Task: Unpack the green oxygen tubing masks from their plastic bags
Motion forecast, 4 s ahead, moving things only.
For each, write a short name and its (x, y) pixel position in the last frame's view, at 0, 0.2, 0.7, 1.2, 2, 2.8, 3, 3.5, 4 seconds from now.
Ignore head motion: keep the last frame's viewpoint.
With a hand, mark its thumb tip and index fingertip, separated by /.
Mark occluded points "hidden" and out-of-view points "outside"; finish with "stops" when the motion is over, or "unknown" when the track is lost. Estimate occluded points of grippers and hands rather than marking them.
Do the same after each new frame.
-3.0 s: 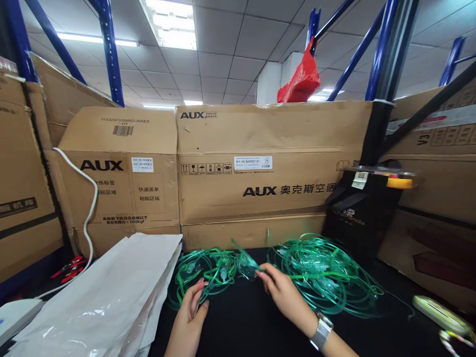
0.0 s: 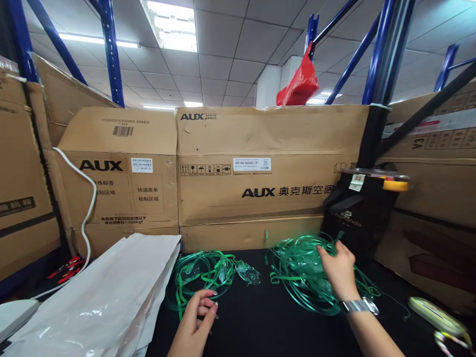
clear oxygen mask with green strap: (248, 273) (248, 273) (248, 273) (247, 277) (244, 280) (230, 309) (223, 313) (214, 313) (219, 321)
left hand: (214, 300)/(213, 292) (212, 298)/(211, 290) (215, 301)/(213, 292) (217, 302)/(215, 294) (208, 295)/(211, 292) (203, 286)/(226, 330) (217, 297)/(233, 330) (222, 308)/(219, 323) (227, 325)/(223, 348)
right hand: (317, 239)/(326, 234) (293, 252)/(291, 242) (257, 277)/(250, 276) (256, 278)/(254, 269) (252, 278)/(251, 293) (248, 304)/(231, 291) (240, 317)/(225, 298) (233, 325)/(225, 305) (237, 332)/(227, 320)

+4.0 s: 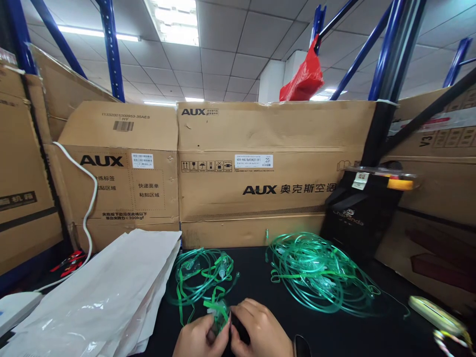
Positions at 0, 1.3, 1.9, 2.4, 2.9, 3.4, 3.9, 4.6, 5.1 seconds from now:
clear oxygen mask with green strap: (219, 316) (222, 311) (228, 308) (226, 303) (225, 300) (209, 285) (216, 288) (235, 301) (233, 331)
left hand: (226, 321)/(223, 342) (221, 305)/(226, 330) (222, 306)/(227, 319) (221, 300)/(218, 339) (216, 295)/(214, 338) (206, 283)/(212, 305) (214, 289)/(212, 323) (220, 303)/(214, 303) (221, 308)/(231, 316)
right hand: (237, 327)/(227, 316) (233, 315)/(229, 302) (240, 282)/(243, 293) (246, 283)/(250, 296) (246, 289)/(249, 302) (250, 279)/(251, 293) (264, 266)/(257, 265) (238, 295)/(242, 314) (236, 316)/(244, 347)

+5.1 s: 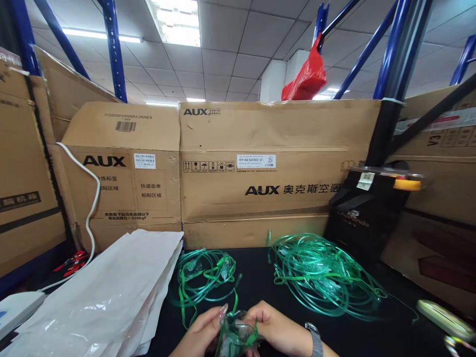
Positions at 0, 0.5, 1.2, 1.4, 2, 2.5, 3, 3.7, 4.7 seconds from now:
clear oxygen mask with green strap: (237, 334) (239, 330) (255, 283) (240, 313) (234, 326) (239, 338) (243, 314) (237, 314) (244, 308)
left hand: (224, 310)/(233, 319) (229, 315)/(223, 326) (219, 292)/(220, 284) (233, 313)/(234, 325) (240, 348)/(226, 312) (235, 326)/(229, 335) (233, 331)/(237, 341) (241, 328)/(235, 339) (240, 325)/(233, 345)
right hand: (239, 318)/(248, 351) (237, 319)/(240, 326) (255, 279)/(262, 288) (238, 300)/(247, 309) (233, 314)/(246, 323) (237, 324)/(241, 331) (241, 296)/(254, 307) (236, 296)/(245, 309) (243, 287)/(253, 304)

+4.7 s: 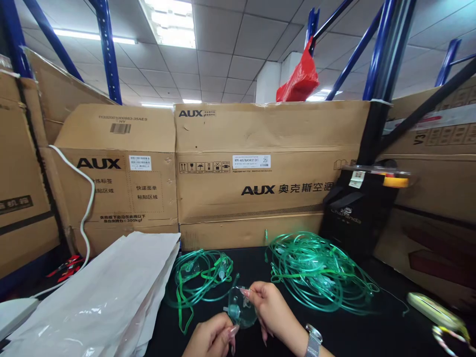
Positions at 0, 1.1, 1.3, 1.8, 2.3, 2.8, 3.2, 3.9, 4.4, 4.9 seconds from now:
clear oxygen mask with green strap: (241, 306) (219, 334) (231, 331) (279, 258) (285, 256) (285, 256) (285, 256) hidden hidden hidden
green oxygen tubing coil: (202, 278) (202, 278) (202, 278) (202, 278) (227, 299) (229, 308) (230, 312) (241, 311) (244, 309) (260, 286)
clear oxygen mask with green strap: (190, 267) (190, 267) (190, 267) (190, 267) (198, 284) (206, 302) (216, 308) (224, 313) (227, 319) (227, 313)
left hand: (237, 323)/(230, 344) (204, 294)/(208, 283) (203, 302)/(213, 284) (207, 298)/(211, 297) unknown
right hand: (240, 286)/(250, 303) (216, 355)/(210, 353) (232, 333)/(227, 329) (273, 252)/(275, 246) (250, 279)/(243, 276) (250, 277)/(245, 273) (246, 296)/(244, 278) (252, 278)/(248, 276) (258, 273)/(252, 265) (276, 255)/(276, 255)

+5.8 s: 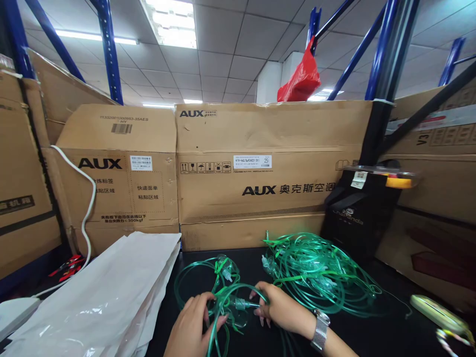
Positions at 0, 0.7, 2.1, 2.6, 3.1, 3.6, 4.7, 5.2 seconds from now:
green oxygen tubing coil: (249, 322) (243, 335) (255, 329) (252, 332) (254, 305) (273, 261) (260, 324) (252, 329)
clear oxygen mask with green strap: (232, 310) (220, 311) (221, 298) (220, 304) (218, 282) (216, 292) (214, 315) (212, 332)
left hand: (222, 313)/(215, 305) (219, 310)/(228, 293) (218, 298)/(229, 293) (215, 303)/(229, 298) (212, 299)/(222, 282) (209, 302)/(213, 288) (217, 324)/(216, 307) (215, 336)/(227, 315)
right hand: (258, 309)/(253, 301) (243, 309)/(236, 319) (252, 296)/(240, 292) (251, 302)/(238, 293) (257, 267)/(261, 276) (300, 239)/(296, 244) (262, 299)/(254, 298) (255, 303)/(236, 291)

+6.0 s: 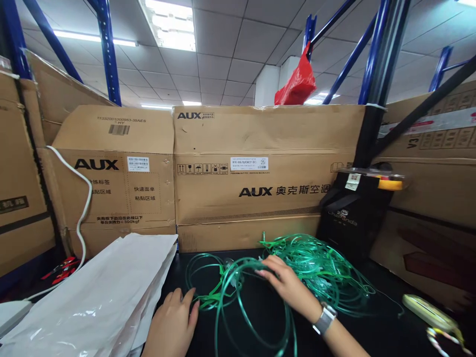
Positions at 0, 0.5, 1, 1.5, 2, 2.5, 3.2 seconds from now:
green oxygen tubing coil: (254, 305) (267, 281) (262, 276) (314, 269) stops
clear oxygen mask with green strap: (199, 305) (203, 316) (200, 317) (191, 300) (195, 295) (204, 323) (214, 333)
oxygen mask with green tubing attached: (232, 277) (247, 279) (220, 284) (210, 272) stops
left hand: (194, 300)/(194, 289) (204, 319)/(208, 293) (193, 320)/(196, 303) (183, 304)/(181, 299) (194, 296)/(194, 295) (203, 286)/(213, 293) (217, 301)/(217, 321)
right hand: (261, 270)/(257, 268) (274, 256)/(276, 264) (280, 246)/(278, 251) (326, 241)/(336, 240) (267, 264)/(259, 258) (231, 298)/(221, 317) (236, 289)/(235, 297)

